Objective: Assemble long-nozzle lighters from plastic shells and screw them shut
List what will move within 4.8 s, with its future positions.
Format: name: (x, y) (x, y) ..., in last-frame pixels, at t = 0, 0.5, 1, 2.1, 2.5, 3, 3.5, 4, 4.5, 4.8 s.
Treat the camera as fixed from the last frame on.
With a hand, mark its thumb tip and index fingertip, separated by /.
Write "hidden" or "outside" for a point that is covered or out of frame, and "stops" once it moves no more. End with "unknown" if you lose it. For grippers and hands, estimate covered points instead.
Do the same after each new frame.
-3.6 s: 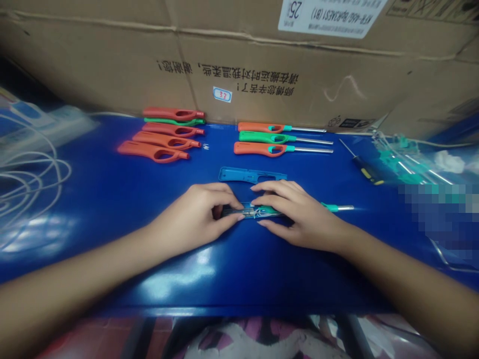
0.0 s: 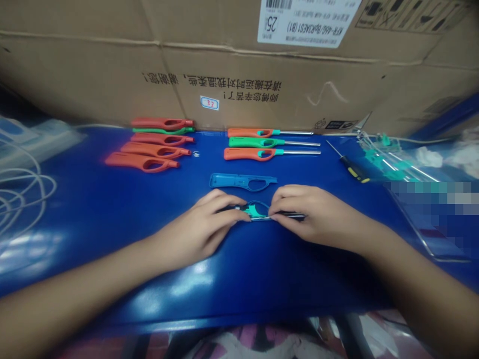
blue plastic shell half: (242, 182) (242, 182) (242, 182) (243, 182) (252, 185) (257, 176) (254, 200) (253, 206) stops
left hand: (233, 222)/(254, 221) (234, 223)/(252, 221) (234, 222)/(254, 220) (236, 222)/(254, 218) (238, 224)/(249, 209) (235, 219)/(247, 201) (232, 216)/(245, 198) (233, 219)/(244, 201) (234, 221)/(242, 204) (234, 221)/(242, 206)
right hand: (275, 216)/(269, 221) (273, 217)/(268, 220) (272, 218)/(270, 222) (283, 199)/(265, 194) (283, 194)/(276, 191) (283, 178)/(284, 178) (273, 196)/(268, 193) (264, 219)/(256, 201) stops

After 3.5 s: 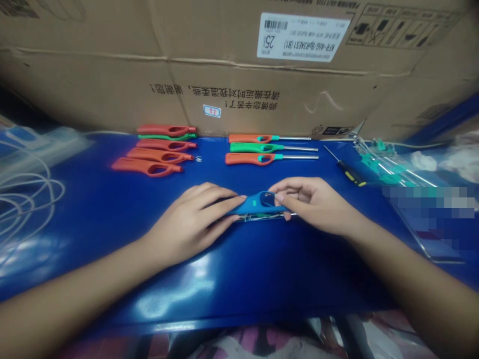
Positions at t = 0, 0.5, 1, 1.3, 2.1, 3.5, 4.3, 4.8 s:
blue long-nozzle lighter body: (257, 216) (256, 216) (254, 217) (254, 217) (250, 213) (251, 199) (252, 222) (257, 209)
blue plastic shell half: (254, 203) (254, 209) (251, 212) (251, 212) (248, 210) (249, 195) (249, 220) (253, 207)
left hand: (234, 218)/(247, 201) (235, 221)/(245, 204) (235, 223)/(244, 207) (235, 223)/(243, 209) (237, 225)/(240, 207) (234, 205)/(235, 198) (242, 233)/(253, 215) (234, 224)/(243, 205)
right hand: (273, 199)/(268, 197) (265, 222)/(257, 204) (263, 222)/(255, 206) (263, 222)/(255, 203) (263, 217)/(257, 206) (274, 201)/(266, 189) (266, 225)/(252, 214) (281, 208)/(268, 200)

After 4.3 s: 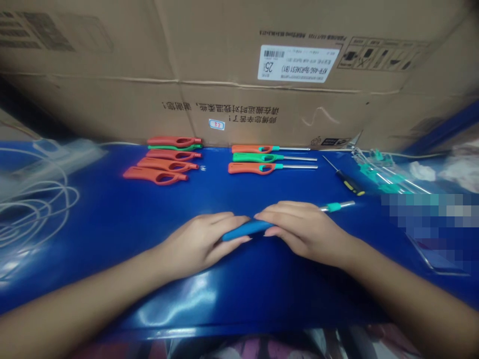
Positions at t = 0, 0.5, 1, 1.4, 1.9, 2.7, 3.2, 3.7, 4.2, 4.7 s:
blue long-nozzle lighter body: (253, 229) (258, 217) (256, 207) (253, 202) (252, 205) (250, 223) (252, 231) (250, 212) stops
blue plastic shell half: (250, 227) (255, 214) (253, 205) (250, 201) (249, 203) (247, 220) (250, 229) (246, 212) stops
left hand: (244, 240)/(254, 223) (236, 230)/(245, 213) (235, 220)/(242, 208) (231, 214)/(238, 203) (232, 217)/(237, 208) (241, 233)/(238, 239) (237, 240)/(245, 234) (238, 221)/(244, 204) stops
right hand: (266, 232)/(254, 221) (281, 216)/(269, 208) (278, 209)/(272, 191) (295, 196)/(292, 185) (292, 197)/(288, 197) (279, 220)/(273, 221) (275, 231)/(272, 234) (276, 209)/(270, 208) (277, 209)/(277, 207) (274, 207)/(276, 208)

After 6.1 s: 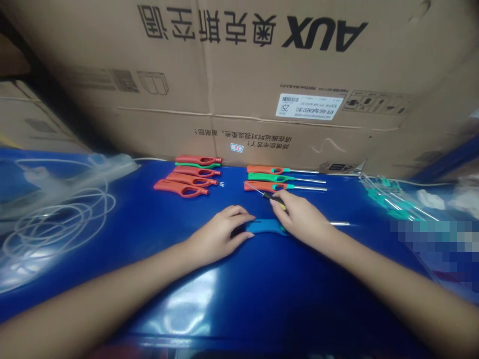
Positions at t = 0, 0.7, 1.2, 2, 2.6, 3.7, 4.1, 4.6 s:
blue long-nozzle lighter body: (269, 227) (264, 227) (278, 232) stops
blue plastic shell half: (266, 226) (261, 226) (274, 231) (279, 230) stops
black and yellow screwdriver: (274, 198) (252, 191) (291, 194) (291, 213) (298, 203) (304, 210) stops
left hand: (253, 235)/(260, 220) (253, 234)/(260, 220) (258, 242)/(267, 225) (247, 207)/(250, 204) (251, 212)/(250, 213) (261, 236)/(259, 235) stops
right hand: (273, 202)/(272, 202) (250, 193)/(250, 191) (295, 187)/(296, 198) (296, 208)/(289, 215) (305, 198)/(299, 200) (310, 195)/(303, 206) stops

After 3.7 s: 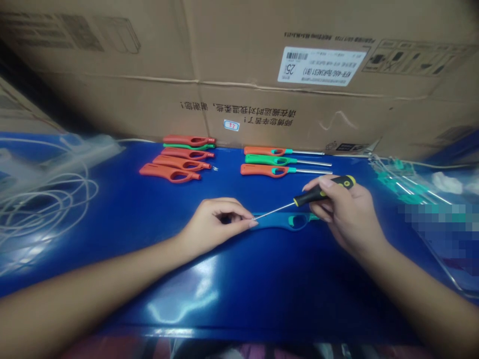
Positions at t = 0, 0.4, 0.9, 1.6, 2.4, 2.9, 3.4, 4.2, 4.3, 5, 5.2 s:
blue long-nozzle lighter body: (280, 220) (280, 220) (280, 220) (280, 220) (280, 220) (281, 227) (273, 225) stops
blue plastic shell half: (277, 219) (277, 219) (277, 219) (277, 219) (277, 219) (278, 226) (269, 224) stops
black and yellow screwdriver: (308, 196) (306, 197) (308, 197) (307, 202) (302, 212) (315, 181) (296, 182) (287, 193) (286, 194) (284, 200) (283, 201)
left hand: (256, 225)/(255, 224) (257, 225)/(254, 225) (257, 225)/(254, 224) (258, 225)/(255, 227) (261, 246)/(264, 247) (260, 235)/(266, 212) (253, 228)/(254, 212) (255, 232)/(263, 217) stops
right hand: (314, 178)/(306, 192) (314, 179)/(306, 191) (316, 179)/(308, 192) (311, 188)/(305, 188) (294, 227)/(312, 181) (298, 198)/(333, 126) (281, 192)/(318, 138) (274, 208)/(306, 160) (273, 209)/(300, 162) (270, 217)/(294, 171) (269, 220)/(295, 176)

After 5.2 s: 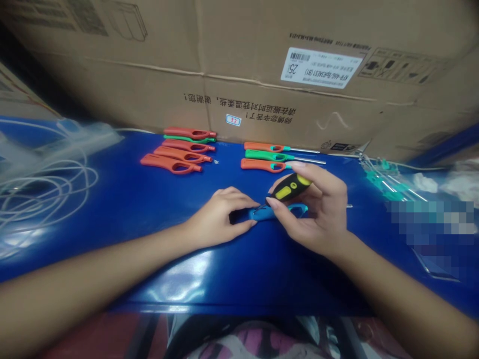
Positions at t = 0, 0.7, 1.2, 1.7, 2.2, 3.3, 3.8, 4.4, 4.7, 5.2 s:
blue long-nozzle lighter body: (269, 213) (271, 212) (270, 213) (271, 213) (271, 214) (270, 213) (269, 214) (272, 214) (276, 214) (288, 218)
blue plastic shell half: (266, 212) (268, 212) (268, 212) (268, 213) (268, 213) (267, 212) (266, 213) (269, 214) (273, 214) (285, 216)
black and yellow screwdriver: (284, 188) (287, 186) (295, 186) (294, 185) (289, 188) (285, 191) (283, 192) (286, 179) (287, 180) (304, 186)
left hand: (256, 222)/(262, 209) (255, 222)/(263, 209) (254, 217)/(257, 209) (255, 215)/(257, 213) (256, 217)/(257, 216) (255, 224)/(262, 208) (255, 225)/(261, 209) (255, 225)/(262, 207) (258, 231)/(265, 209) (267, 230)/(275, 213)
right hand: (269, 207)/(297, 164) (273, 203)/(303, 161) (278, 196)/(316, 154) (279, 197)/(315, 155) (275, 202)/(311, 159) (272, 208)/(298, 167) (269, 211)/(291, 167) (271, 199)/(292, 152) (279, 191)/(292, 146) (300, 190)/(296, 158)

